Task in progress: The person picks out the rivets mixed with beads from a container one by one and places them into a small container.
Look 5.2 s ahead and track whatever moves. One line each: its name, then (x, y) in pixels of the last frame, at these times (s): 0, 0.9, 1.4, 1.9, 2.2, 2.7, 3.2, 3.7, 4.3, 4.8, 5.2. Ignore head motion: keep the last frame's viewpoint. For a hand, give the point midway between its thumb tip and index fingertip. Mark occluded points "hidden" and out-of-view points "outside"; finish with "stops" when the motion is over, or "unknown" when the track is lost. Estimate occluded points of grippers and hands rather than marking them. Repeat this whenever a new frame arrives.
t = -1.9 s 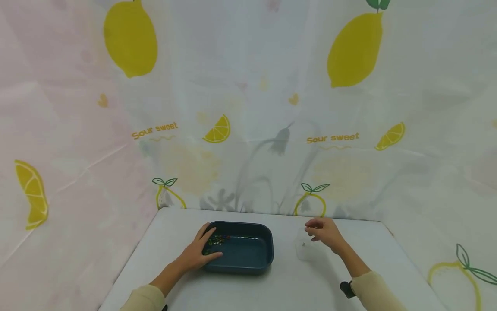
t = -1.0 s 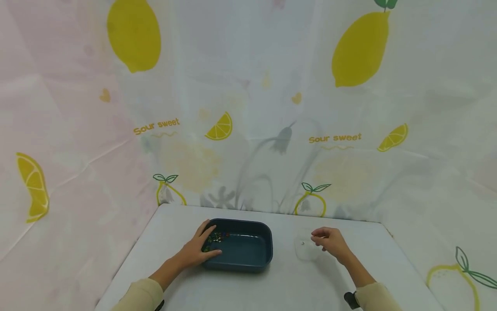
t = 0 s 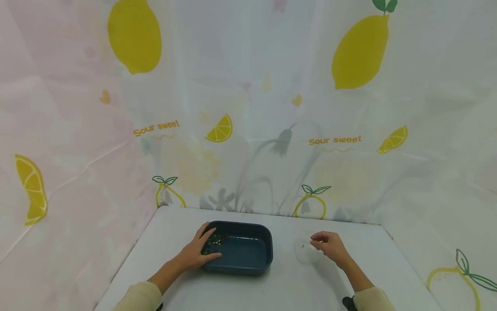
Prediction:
right hand: (308, 241) (307, 242) (308, 241) (306, 215) (290, 216) (279, 214) (266, 217) (256, 223) (245, 228) (241, 232) (237, 233)

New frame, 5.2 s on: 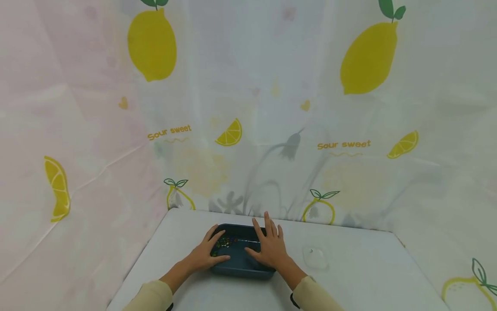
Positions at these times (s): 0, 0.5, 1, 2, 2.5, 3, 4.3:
right hand: (245, 235) (237, 237) (231, 234) (218, 243) (219, 244) stops

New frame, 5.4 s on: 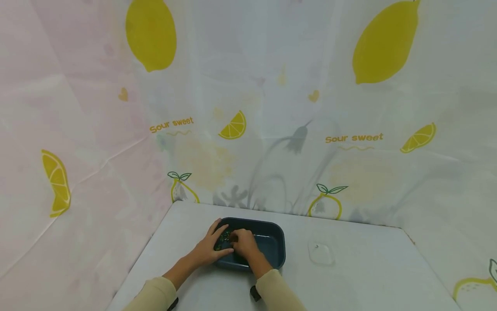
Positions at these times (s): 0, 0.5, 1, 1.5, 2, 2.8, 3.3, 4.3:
small metal rivet: hidden hidden hidden (228, 241) (229, 239) (244, 236) (254, 226) (279, 224)
right hand: (226, 243) (225, 245) (225, 246) (224, 243) (224, 242) (240, 238) (249, 228) (274, 223)

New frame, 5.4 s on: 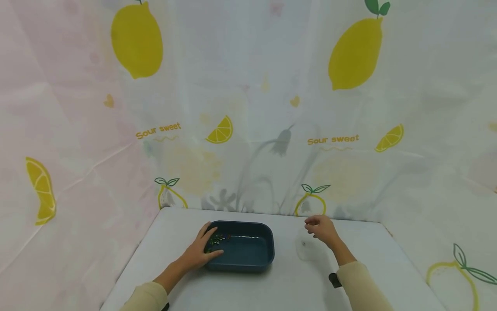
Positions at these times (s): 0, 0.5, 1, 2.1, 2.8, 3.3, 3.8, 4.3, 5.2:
small metal rivet: (305, 225) (313, 230) (312, 235) (306, 247) stops
right hand: (302, 226) (310, 230) (310, 236) (309, 236) (308, 216) (287, 213) (274, 213) (264, 219) (259, 224)

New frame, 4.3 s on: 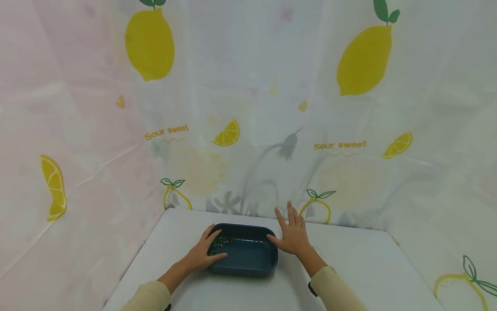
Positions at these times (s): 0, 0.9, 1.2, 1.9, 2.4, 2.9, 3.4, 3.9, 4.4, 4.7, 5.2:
right hand: (268, 223) (263, 227) (258, 228) (239, 234) (234, 235) (225, 236) (216, 238) (216, 242) (216, 248) stops

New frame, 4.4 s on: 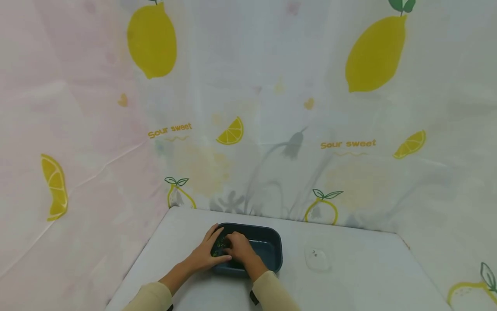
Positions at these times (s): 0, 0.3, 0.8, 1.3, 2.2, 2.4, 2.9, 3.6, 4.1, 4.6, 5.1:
small metal rivet: hidden hidden hidden hidden hidden hidden (227, 243) (228, 238) (234, 233) (246, 229) (257, 225)
right hand: (219, 248) (220, 247) (219, 246) (219, 248) (220, 249) (220, 248) (222, 244) (224, 238) (229, 232) (242, 230) (252, 225)

